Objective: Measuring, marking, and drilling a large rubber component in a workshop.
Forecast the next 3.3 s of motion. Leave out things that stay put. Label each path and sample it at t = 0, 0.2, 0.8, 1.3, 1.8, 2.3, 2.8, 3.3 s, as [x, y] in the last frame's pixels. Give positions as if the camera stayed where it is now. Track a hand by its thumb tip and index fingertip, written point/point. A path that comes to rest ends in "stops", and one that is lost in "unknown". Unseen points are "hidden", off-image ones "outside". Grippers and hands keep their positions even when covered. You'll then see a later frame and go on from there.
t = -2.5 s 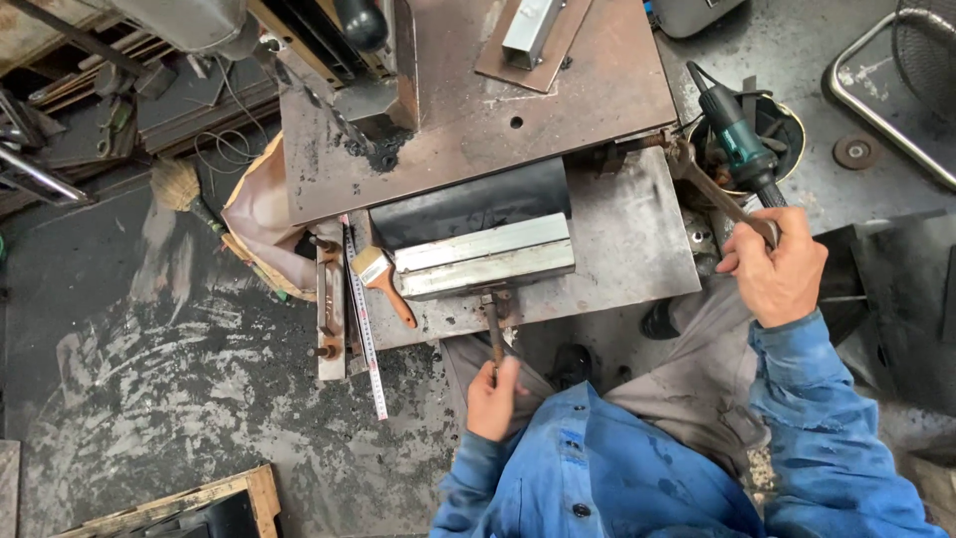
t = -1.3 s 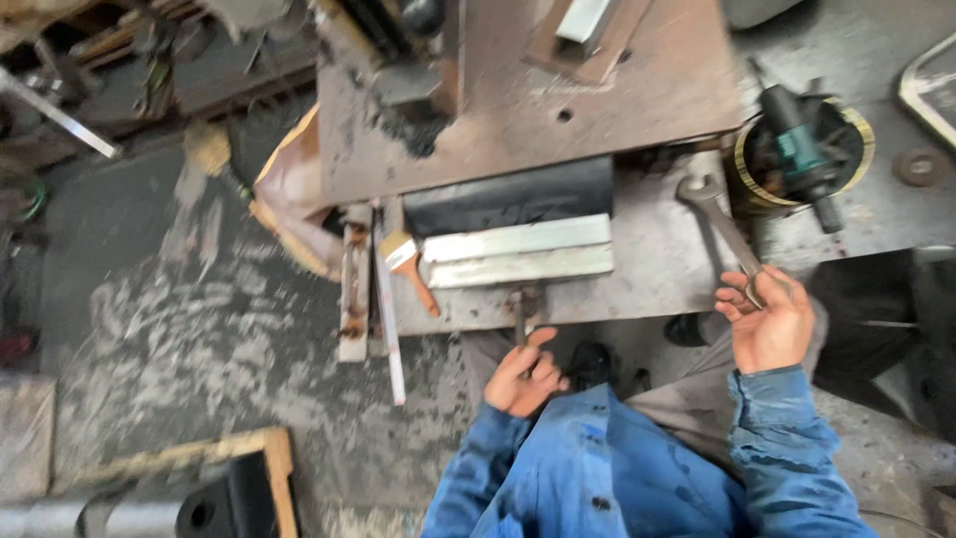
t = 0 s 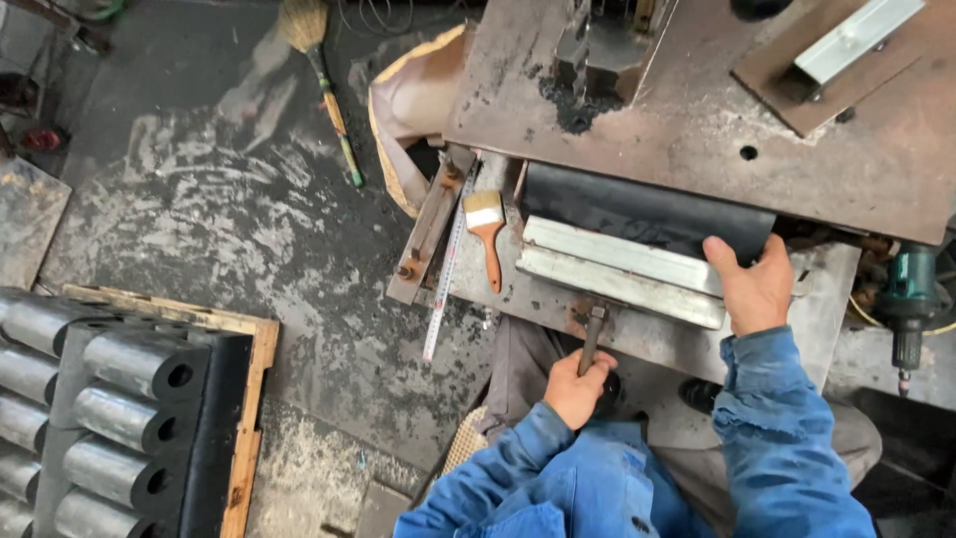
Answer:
steel plate with square tube: [851, 45] [851, 45] [851, 45] [851, 33] [790, 305] [766, 296] [759, 262] [741, 235]
long rusty clamp bolt: [592, 341] [591, 335] [593, 324] [586, 330] [575, 326] [570, 328] [574, 326] [577, 324]
left hand: [603, 361]/[610, 360] [606, 364]/[618, 364] [599, 358]/[619, 359] [597, 353]/[603, 354] [591, 350]/[599, 355] stops
right hand: [711, 242]/[736, 231] [712, 238]/[741, 230] [723, 241]/[760, 230] [804, 37]/[902, 24] [778, 324]/[796, 288] [770, 300]/[777, 281] [779, 278]/[757, 267] [748, 223]/[761, 231]

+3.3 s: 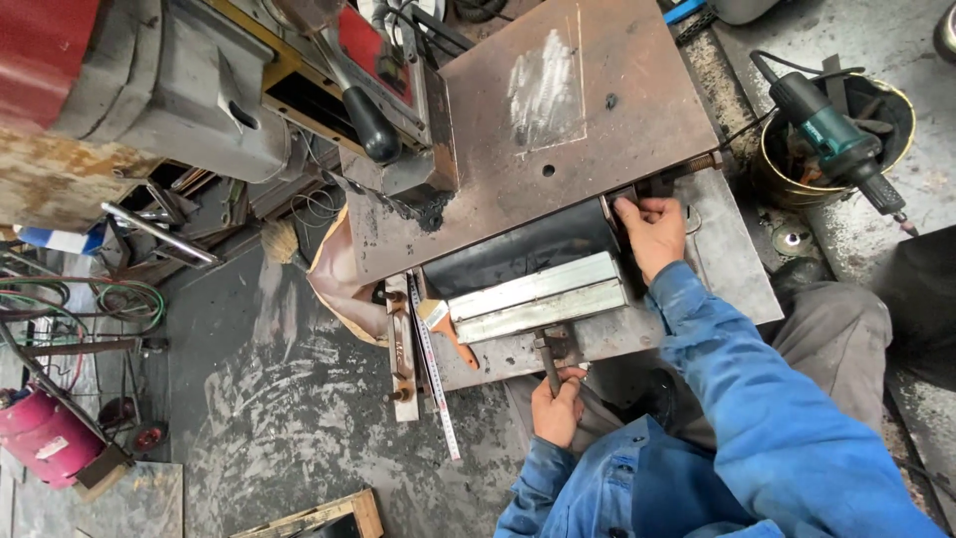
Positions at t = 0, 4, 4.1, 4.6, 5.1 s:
large open-end wrench: [692, 224] [692, 224] [692, 224] [692, 224] [755, 337]
steel plate with square tube: [617, 220] [651, 240] stops
long rusty clamp bolt: [548, 365] [568, 381] [575, 393] [598, 401] [604, 408]
dark clamp screw: [699, 163] [719, 187] [732, 198] [751, 210] [751, 193]
left hand: [572, 379]/[581, 376] [572, 405]/[589, 394] [588, 410]/[615, 400] [613, 405]/[628, 415] [583, 413]/[630, 411]
right hand: [621, 204]/[641, 202] [768, 156]/[764, 172] [755, 166]/[751, 185] [771, 178]/[769, 203] [769, 365]/[792, 351]

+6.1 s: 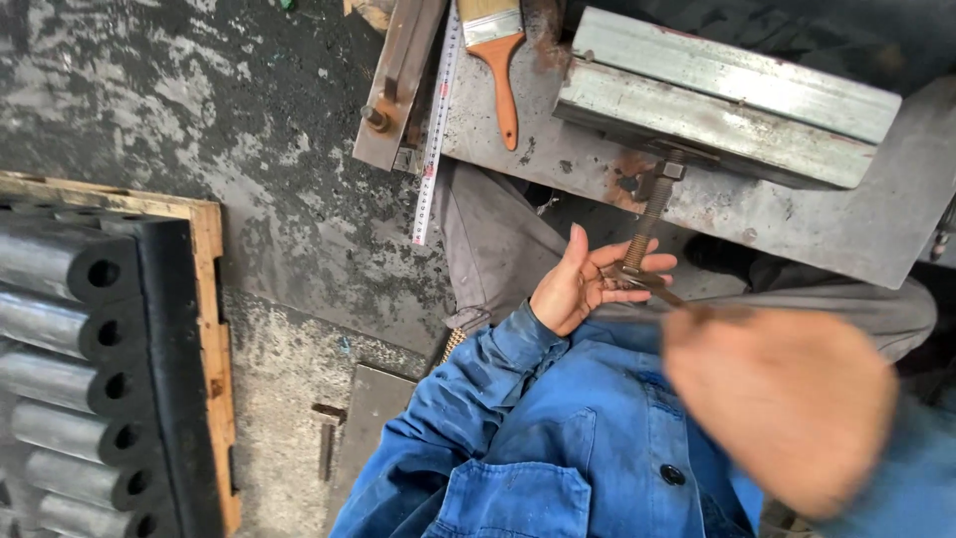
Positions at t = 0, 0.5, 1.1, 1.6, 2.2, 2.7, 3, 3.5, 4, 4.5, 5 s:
large open-end wrench: [675, 300] [678, 292] [576, 259] [680, 293] [685, 299] [699, 310] [938, 498] outside outside outside outside
long rusty clamp bolt: [650, 221] [649, 214] [654, 223] [734, 201] [642, 216] [663, 229] [777, 263] [777, 263] hidden hidden hidden
left hand: [575, 227]/[653, 243] [591, 218]/[641, 236] [518, 231]/[526, 232] [651, 359]/[601, 297] [729, 378]/[726, 371] [748, 362]/[759, 353] [873, 440]/[874, 426] outside [930, 65]/outside [926, 59]/outside [907, 58]/outside
right hand: [718, 359]/[712, 332] [710, 316]/[727, 302] [551, 285]/[558, 224] [687, 314]/[656, 310] [800, 314]/[796, 285] [788, 319]/[763, 283] [889, 451]/[851, 363] outside outside outside outside

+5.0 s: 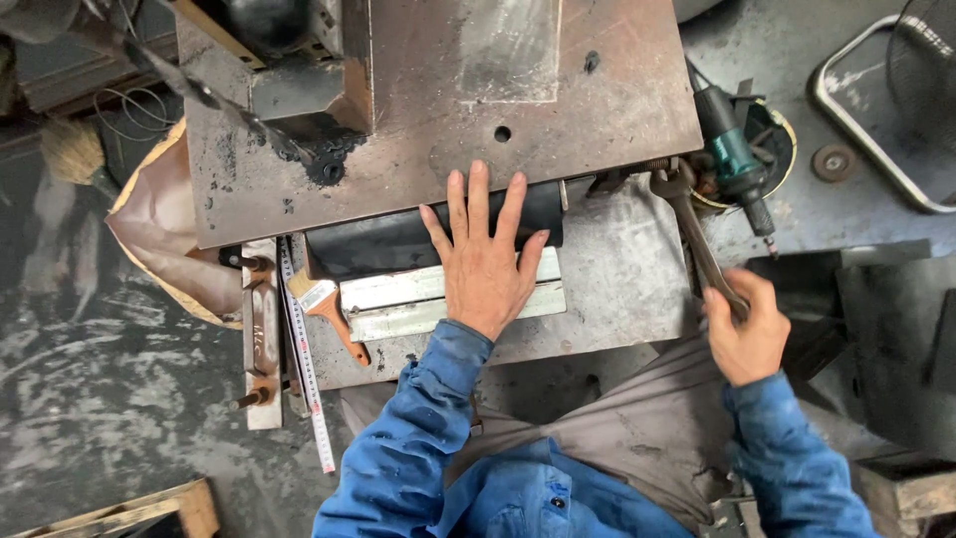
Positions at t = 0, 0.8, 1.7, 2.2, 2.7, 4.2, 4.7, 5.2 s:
large open-end wrench: [699, 242] [736, 229] [748, 151] [749, 121] [724, 80] [686, 225] hidden hidden
left hand: [543, 237]/[520, 177] [540, 240]/[517, 180] [542, 240]/[517, 180] [541, 240]/[516, 181] [540, 236]/[514, 176] [533, 231]/[503, 173] stops
right hand: [710, 288]/[726, 271] [776, 262]/[788, 262] [791, 113]/[809, 97] [788, 78]/[797, 68] outside [722, 265]/[707, 271] unknown

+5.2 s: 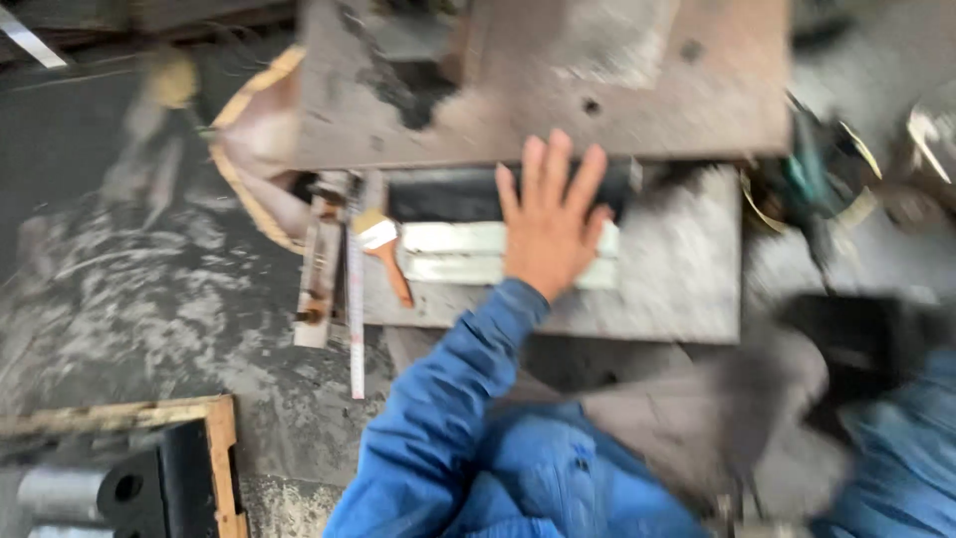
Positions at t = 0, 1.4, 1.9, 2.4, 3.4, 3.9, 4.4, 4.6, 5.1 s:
wooden-handled hammer: hidden hidden hidden hidden hidden hidden [772, 3] [733, 14] [710, 21]

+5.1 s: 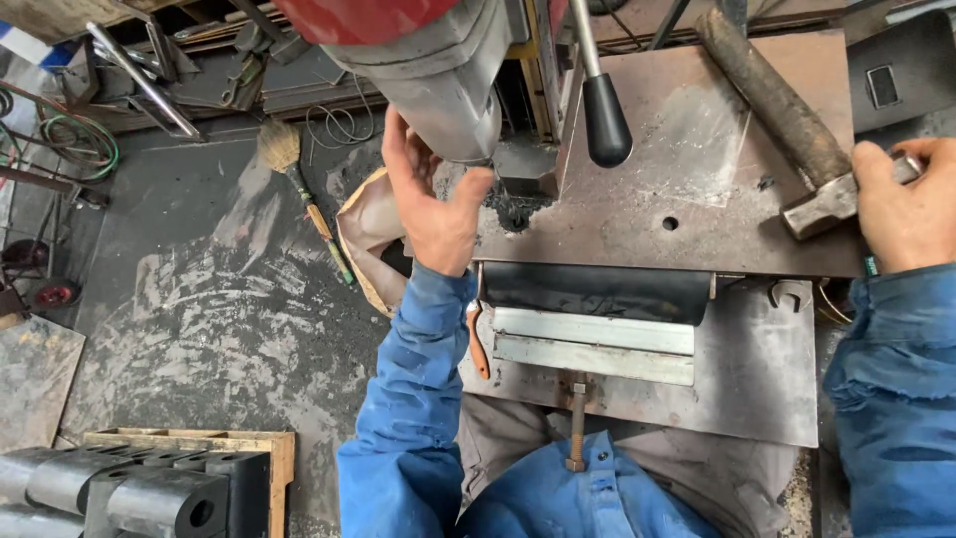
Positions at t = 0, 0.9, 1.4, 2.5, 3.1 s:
left hand: [489, 170]/[396, 102] [485, 217]/[510, 195] [441, 211]/[446, 189] [417, 190]/[412, 168] [499, 91]/[341, 22]
right hand: [863, 160]/[902, 153] [582, 228]/[580, 208] [534, 226]/[530, 203] [589, 194]/[588, 181] [573, 124]/[596, 54]

